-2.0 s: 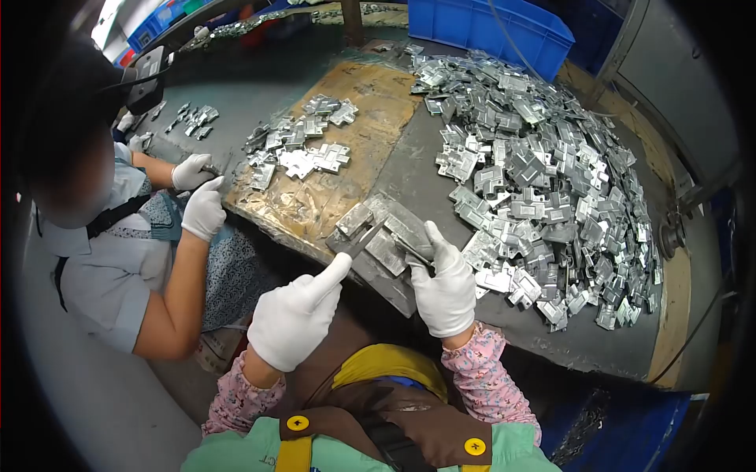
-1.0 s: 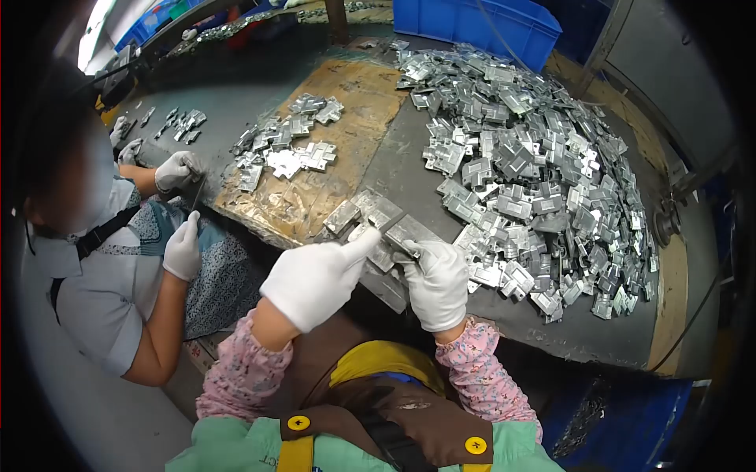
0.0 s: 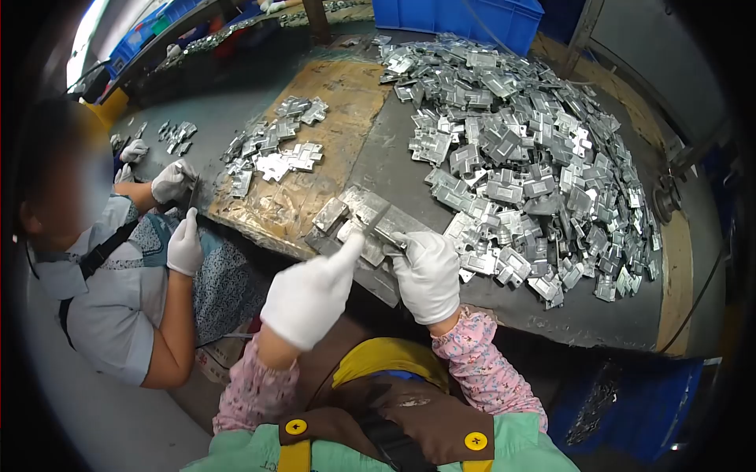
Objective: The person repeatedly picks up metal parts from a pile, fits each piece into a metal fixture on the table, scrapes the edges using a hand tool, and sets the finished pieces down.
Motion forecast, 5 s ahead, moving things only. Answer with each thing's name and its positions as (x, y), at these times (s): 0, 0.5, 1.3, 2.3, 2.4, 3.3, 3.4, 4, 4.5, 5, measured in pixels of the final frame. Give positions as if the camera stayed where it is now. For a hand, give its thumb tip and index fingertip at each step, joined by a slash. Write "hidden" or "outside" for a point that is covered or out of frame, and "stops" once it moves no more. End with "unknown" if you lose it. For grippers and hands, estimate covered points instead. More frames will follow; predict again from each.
flat metal hand file: (373, 222) (413, 233) (407, 238) (316, 241) (323, 247) (367, 280) (368, 281) (350, 264) (355, 231) (363, 225)
notched silver metal part: (390, 240) (389, 236) (388, 238) (321, 123) (339, 105) stops
notched silver metal part: hidden hidden hidden hidden hidden hidden (484, 197) (388, 240) (392, 237) (378, 233)
left hand: (345, 271)/(356, 240) (381, 287)/(394, 250) (373, 297)/(387, 258) (305, 302)/(299, 266) (311, 306)/(305, 270) (346, 332)/(347, 302) (346, 331)/(349, 301) (328, 317)/(329, 288) (326, 291)/(331, 254) (330, 280)/(341, 245)
right hand: (393, 254)/(395, 240) (397, 256)/(400, 246) (396, 262)/(399, 246) (338, 198)/(343, 166) (362, 223)/(364, 197) (479, 222)/(466, 191) (491, 214)/(487, 179) (399, 257)/(397, 238) (402, 251)/(398, 234) (395, 252)/(385, 233)

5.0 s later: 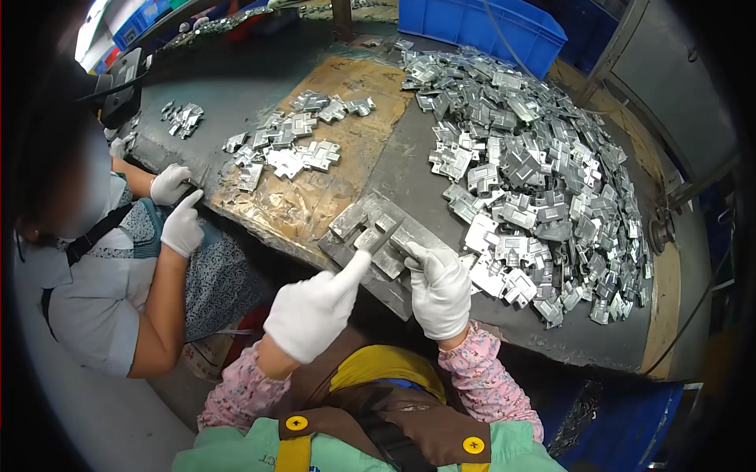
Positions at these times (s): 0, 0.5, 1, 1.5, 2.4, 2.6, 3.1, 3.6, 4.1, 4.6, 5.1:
flat metal hand file: (385, 236) (402, 222) (383, 242) (395, 261) (417, 268) (397, 238) (421, 242) (420, 270) (392, 286) (424, 269) hidden
notched silver metal part: (399, 245) (399, 245) (405, 248) (412, 253) (407, 250) (412, 254) (414, 257) (407, 250) (408, 251) (420, 262) hidden
left hand: (346, 290)/(361, 254) (365, 267)/(382, 231) (346, 293)/(360, 259) (350, 302)/(366, 271) (364, 312)/(386, 278) (359, 287)/(375, 255) (389, 289)/(404, 256) (378, 326)/(395, 289) (353, 343)/(369, 310) (392, 321)/(406, 284) (407, 298)/(423, 258)
right hand: (413, 266)/(408, 246) (413, 267)/(407, 246) (415, 270)/(411, 243) (413, 271)/(417, 253) (414, 271)/(419, 257) (413, 270)/(415, 254) (412, 270)/(417, 253) (414, 275)/(419, 258) (412, 272)/(415, 255) (417, 273)/(417, 264) (421, 265)/(426, 262)

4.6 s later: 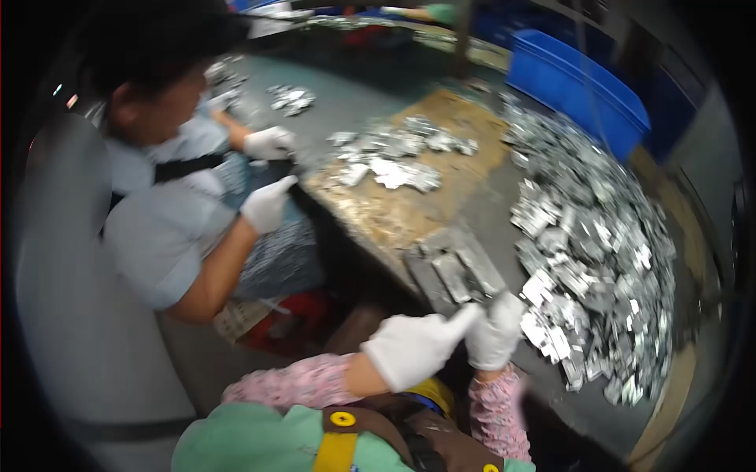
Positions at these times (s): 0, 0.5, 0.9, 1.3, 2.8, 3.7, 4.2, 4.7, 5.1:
flat metal hand file: (490, 300) hidden hidden hidden (444, 321) (429, 279) (452, 271) (467, 260) (472, 259)
notched silver metal part: (484, 295) hidden hidden hidden hidden (476, 274) stops
left hand: (448, 337)/(472, 309) (465, 322)/(490, 292) (459, 330)/(485, 296) (468, 322)/(494, 290) (405, 355)/(426, 332) (391, 326)/(405, 296) (407, 310)/(432, 279) (423, 298)/(445, 270) (430, 292)/(454, 265)
right hand: (478, 304)/(482, 296) (480, 300)/(486, 298) (486, 297)/(488, 303) (485, 294)/(488, 299) (522, 294)/(547, 260) (482, 293)/(483, 281) (479, 296)/(479, 286) stops

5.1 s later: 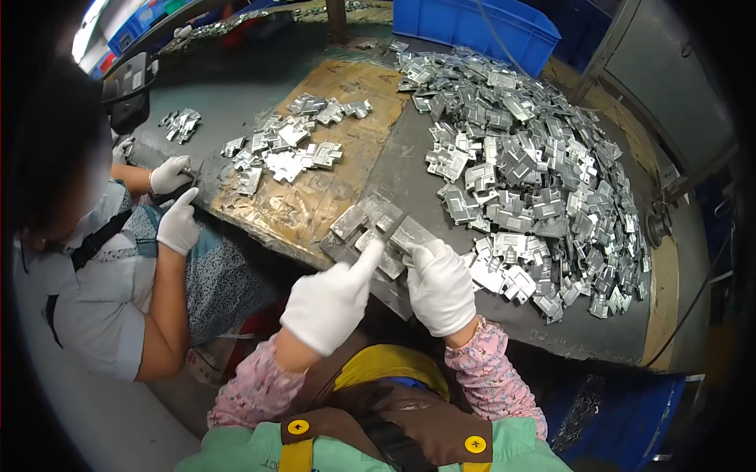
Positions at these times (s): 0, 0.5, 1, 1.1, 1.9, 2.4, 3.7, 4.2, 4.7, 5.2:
flat metal hand file: (392, 229) (396, 243) (410, 264) (428, 251) (433, 262) (389, 245) (429, 264) (433, 254) (346, 257) (373, 274)
notched silver metal part: (402, 248) (405, 241) (406, 252) (402, 247) (402, 251) (402, 253) (401, 250) (401, 248) (329, 156) (327, 151)
left hand: (360, 278)/(375, 242) (356, 290)/(371, 255) (374, 319)/(391, 279) (385, 308)/(404, 269) (379, 310)/(399, 278) (347, 288)/(367, 257) (399, 314)/(411, 279) (395, 309)/(412, 273) (332, 318)/(330, 279) (351, 327)/(353, 296)
right hand: (410, 263)/(407, 250) (415, 266)/(412, 242) (416, 272)/(421, 261) (417, 273)/(422, 262) (415, 272)/(419, 262) (418, 271)/(416, 253) (417, 270)/(422, 260) (414, 271)/(418, 259) (373, 189)/(381, 163) (451, 214)/(458, 190)

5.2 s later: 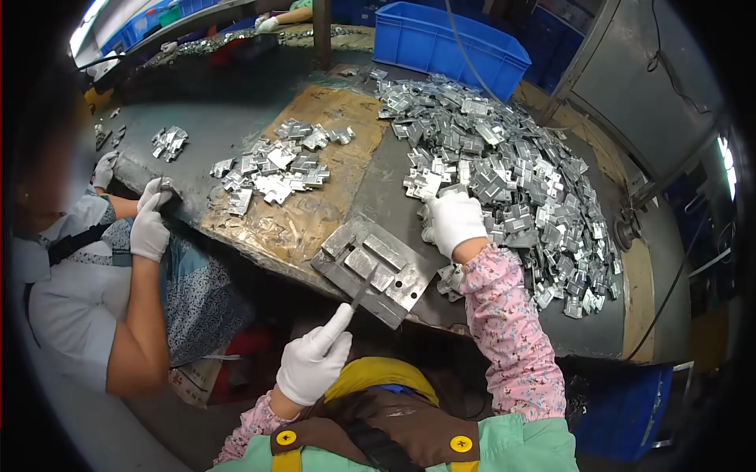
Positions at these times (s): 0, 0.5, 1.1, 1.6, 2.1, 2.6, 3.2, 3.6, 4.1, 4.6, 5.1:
flat metal hand file: (364, 287) (351, 283) (362, 264) (373, 258) (386, 243) (373, 271) (400, 251) (391, 239) (414, 265) (409, 277) (389, 296)
notched silver metal part: (449, 192) (404, 264) (392, 262) (389, 266) (385, 262) (388, 268) (389, 268) (388, 268) (384, 267) stops
left hand: (345, 337)/(347, 306) (333, 340)/(335, 305) (334, 319)/(343, 285) (347, 308)/(356, 276) (360, 287)/(370, 256) (344, 316)/(354, 285) (369, 293)/(381, 268) (364, 278)/(375, 249) (380, 312)/(393, 280) (378, 330)/(391, 295) (360, 342)/(369, 310)
right hand: (430, 232)/(436, 210) (400, 272)/(403, 266) (404, 277)/(400, 267) (400, 278)/(395, 265) (398, 279)/(393, 263) (400, 280)/(404, 267) (403, 282)/(402, 270) (403, 281)/(401, 269) (401, 283)/(406, 277) (397, 285)/(404, 282) (398, 284)/(402, 275)

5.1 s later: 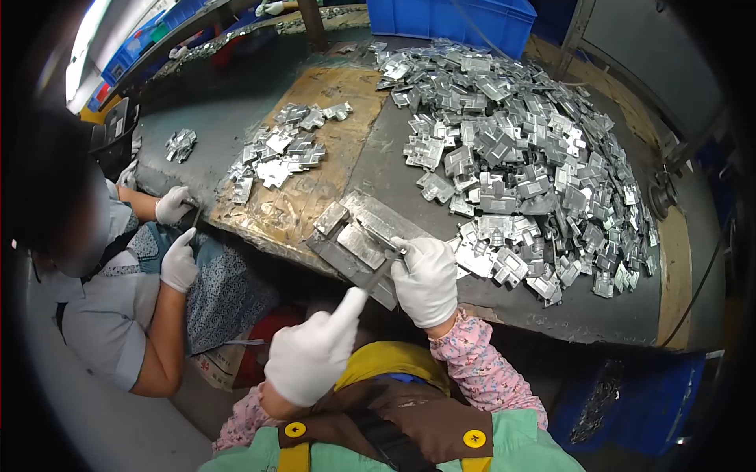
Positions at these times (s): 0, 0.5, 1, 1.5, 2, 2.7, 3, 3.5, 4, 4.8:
flat metal hand file: (378, 275) (412, 239) (326, 241) (346, 260) (343, 260) (364, 222) (374, 211) (353, 228) (388, 231) (384, 244)
notched silver metal part: (385, 242) (394, 240) (323, 162) stops
notched silver metal part: hidden hidden hidden (466, 134) (381, 230) (383, 239) (381, 238) (379, 236) (392, 245) (394, 245)
left hand: (347, 325)/(355, 290) (380, 294)/(388, 259) (317, 298)/(308, 264) (327, 312)/(324, 280) (325, 317)/(324, 287) (335, 273)/(347, 237) (347, 257)/(355, 226) (332, 282)/(335, 247) (356, 277)/(369, 243) (349, 290)/(364, 259)
right hand: (394, 261)/(398, 251) (400, 257)/(396, 244) (360, 176)/(370, 154) (454, 161)/(459, 155) (391, 244)/(387, 230) (390, 254)/(384, 237) (388, 255)/(382, 239) (386, 251)/(384, 230) (394, 260)/(398, 246) (397, 258)/(400, 248)

